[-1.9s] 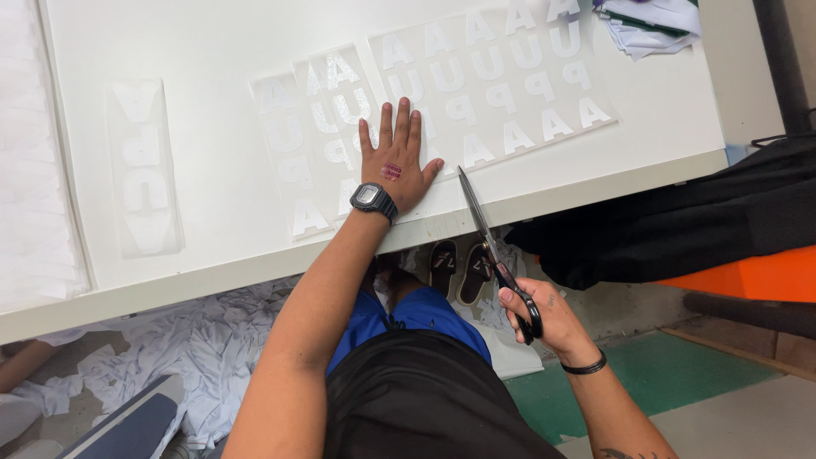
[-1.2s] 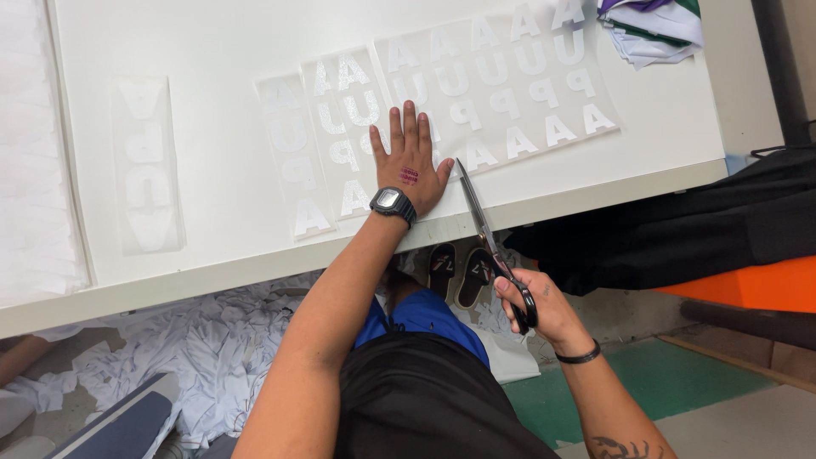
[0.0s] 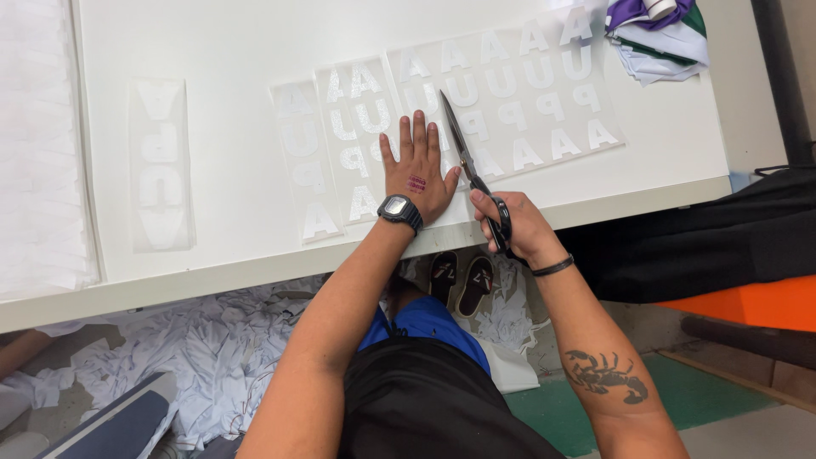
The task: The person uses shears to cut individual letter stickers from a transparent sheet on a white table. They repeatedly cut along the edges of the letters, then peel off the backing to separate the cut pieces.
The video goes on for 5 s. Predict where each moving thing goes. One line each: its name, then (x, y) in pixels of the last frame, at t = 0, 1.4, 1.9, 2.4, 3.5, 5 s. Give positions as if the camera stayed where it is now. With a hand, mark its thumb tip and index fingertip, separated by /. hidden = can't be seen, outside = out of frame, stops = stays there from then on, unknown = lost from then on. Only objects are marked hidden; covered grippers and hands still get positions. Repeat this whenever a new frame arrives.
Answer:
black-handled shears: (476, 179) (537, 265) (504, 278) (499, 269) (497, 265) (484, 227)
transparent letter sticker sheet: (506, 102) (519, 104) (487, 111) stops
left hand: (459, 167)/(431, 117) (489, 166)/(466, 111) (452, 169)/(426, 116) (451, 168)/(430, 118) stops
right hand: (472, 188)/(477, 217) (554, 312)/(535, 321) (517, 316)/(515, 333) (509, 306)/(510, 323) (504, 302)/(507, 321) (489, 251)/(492, 276)

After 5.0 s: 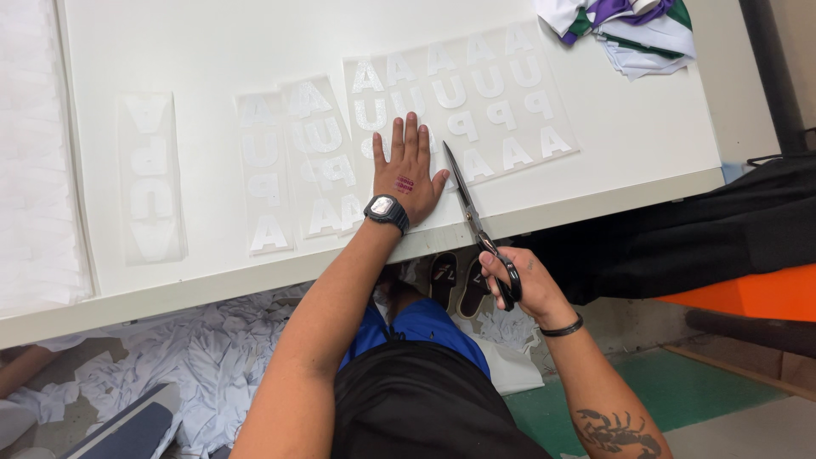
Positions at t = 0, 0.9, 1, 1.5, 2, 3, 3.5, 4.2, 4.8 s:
black-handled shears: (478, 227) (459, 166) (458, 159) (448, 118) (546, 227) (499, 281) (499, 278) (497, 279) (487, 253)
transparent letter sticker sheet: (482, 110) (482, 110) (483, 110) (488, 100) (499, 103) (477, 119) stops
AUPA letter sticker strip: (374, 134) (374, 134) (374, 134) (374, 134) (345, 139) stops
left hand: (447, 169)/(423, 121) (451, 167)/(425, 118) (451, 166)/(426, 117) (453, 169)/(427, 117) (427, 161)/(401, 112) (461, 171)/(437, 121) (461, 171)/(439, 118) (456, 162)/(434, 117) (456, 161)/(433, 116)
right hand: (484, 251)/(488, 276) (458, 175)/(465, 205) (453, 164)/(463, 196) (438, 112)/(448, 151) (577, 267)/(542, 274) (510, 315)/(505, 332) (507, 309)/(503, 330) (501, 307)/(500, 329) (489, 278)/(491, 301)

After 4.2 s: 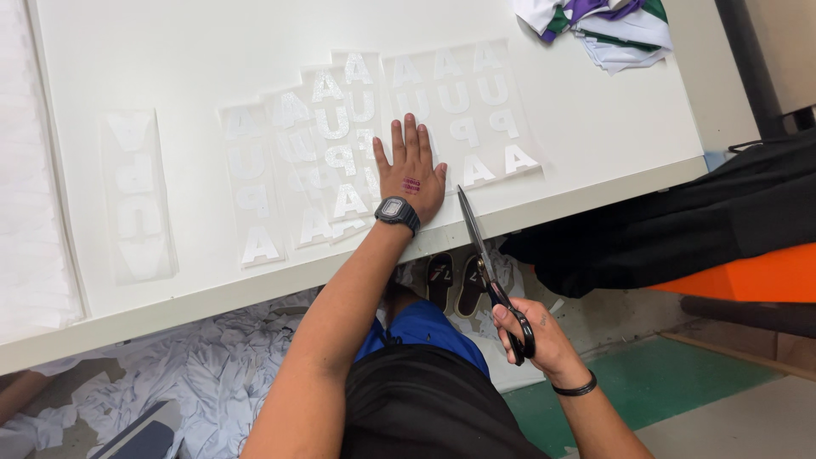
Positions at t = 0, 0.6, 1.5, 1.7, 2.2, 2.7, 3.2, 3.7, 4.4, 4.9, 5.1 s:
black-handled shears: (491, 277) (480, 252) (465, 190) (464, 176) (452, 132) (484, 161) (513, 295) (500, 277) (502, 266) stops
transparent letter sticker sheet: (462, 119) (462, 119) (467, 118) (466, 117) (464, 115) (488, 112) (466, 118) (459, 117) stops
AUPA letter sticker strip: hidden hidden hidden hidden hidden (404, 126) (384, 125) stops
left hand: (444, 163)/(420, 119) (444, 162)/(419, 119) (445, 161)/(421, 118) (447, 160)/(421, 116) (448, 161)/(423, 116) (438, 164)/(412, 118) (458, 168)/(439, 120) stops
right hand: (496, 305)/(497, 326) (483, 276)/(486, 300) (464, 202)/(468, 230) (459, 183)/(464, 213) (440, 129)/(451, 167) (505, 180)/(482, 206) (530, 334)/(517, 348) (508, 309)/(506, 329) (511, 297)/(509, 319) (506, 295)/(505, 318) (504, 295)/(503, 318)

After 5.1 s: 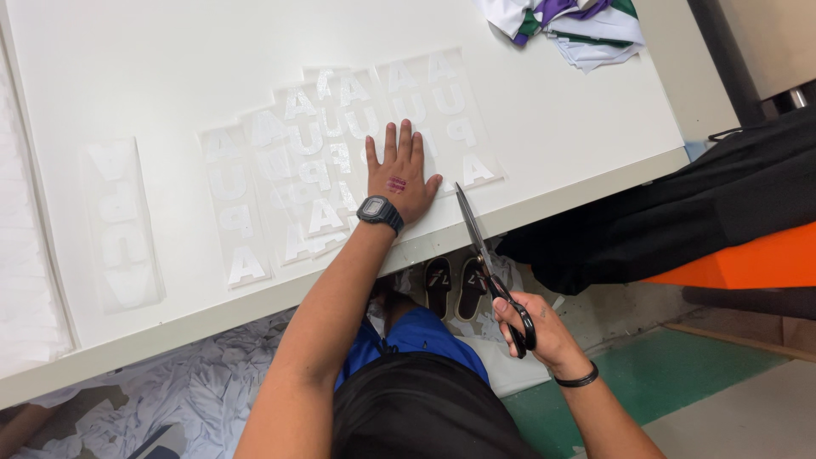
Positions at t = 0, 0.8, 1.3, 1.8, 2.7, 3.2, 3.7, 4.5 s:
black-handled shears: (488, 269) (488, 269) (481, 248) (471, 215) (452, 140) (484, 141) (518, 284) (503, 271)
left hand: (438, 176)/(416, 130) (442, 170)/(424, 128) (444, 169)/(425, 128) (443, 170)/(425, 127) (448, 168)/(428, 126) (434, 175)/(415, 131) (454, 180)/(437, 129) (452, 176)/(435, 122)
right hand: (497, 298)/(499, 320) (495, 298)/(498, 321) (486, 272)/(490, 295) (474, 235)/(477, 261) (442, 143)/(455, 176) (503, 155)/(485, 185) (533, 321)/(527, 339) (510, 298)/(512, 321)

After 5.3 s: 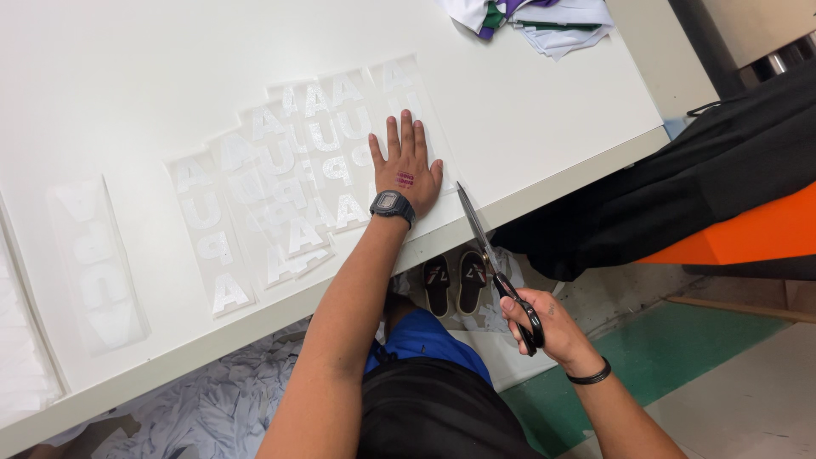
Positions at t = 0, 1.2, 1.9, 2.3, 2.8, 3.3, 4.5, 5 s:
black-handled shears: (495, 268) (495, 266) (493, 256) (486, 243) (476, 223) (465, 199) (446, 152) (433, 124)
right hand: (503, 296)/(508, 319) (505, 298)/(512, 318) (502, 285)/(509, 307) (493, 268)/(501, 292) (484, 244)/(492, 270) (472, 218)/(480, 244) (446, 163)/(461, 193) (427, 127)/(445, 161)

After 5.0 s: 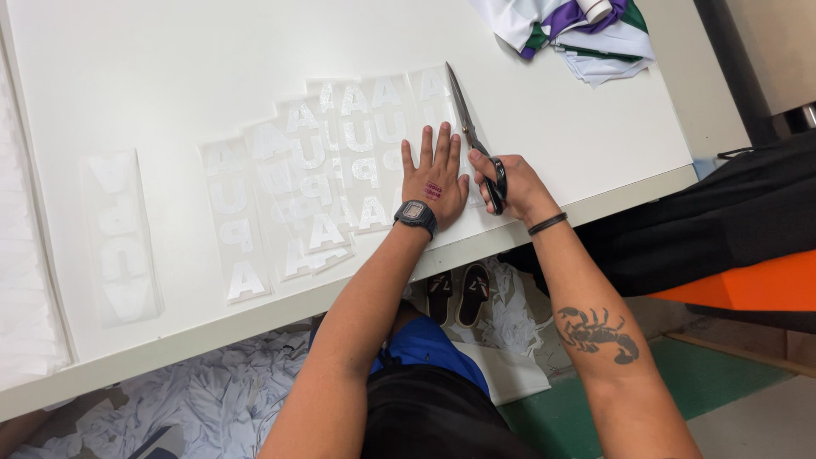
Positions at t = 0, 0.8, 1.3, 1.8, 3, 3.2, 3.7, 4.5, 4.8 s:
black-handled shears: (473, 140) (600, 155) (589, 154) (559, 136) (553, 132) stops
AUPA letter sticker strip: (235, 219) (235, 219) (235, 219) (235, 219) (235, 219) (235, 219) (261, 229) (306, 184) (300, 169)
AUPA letter sticker strip: (279, 199) (279, 199) (279, 199) (279, 199) (279, 199) (279, 199) (279, 199) (310, 194) (298, 188)
thin transparent film offcut: hidden (475, 135) (400, 320) hidden hidden hidden hidden hidden hidden
left hand: (467, 173)/(457, 128) (488, 183)/(479, 161) (380, 373)/(384, 352) (307, 393)/(303, 387) (366, 389)/(370, 357) (253, 167)/(244, 137) (242, 171)/(244, 168) (317, 133)/(309, 114) (311, 114)/(306, 105)
right hand: (458, 139)/(471, 175) (586, 169)/(558, 182) (569, 176)/(550, 188) (539, 161)/(570, 183) (348, 195)/(345, 169) (343, 193)/(339, 171) (307, 201)/(307, 172) (302, 152)/(335, 115) (291, 142)/(320, 100)

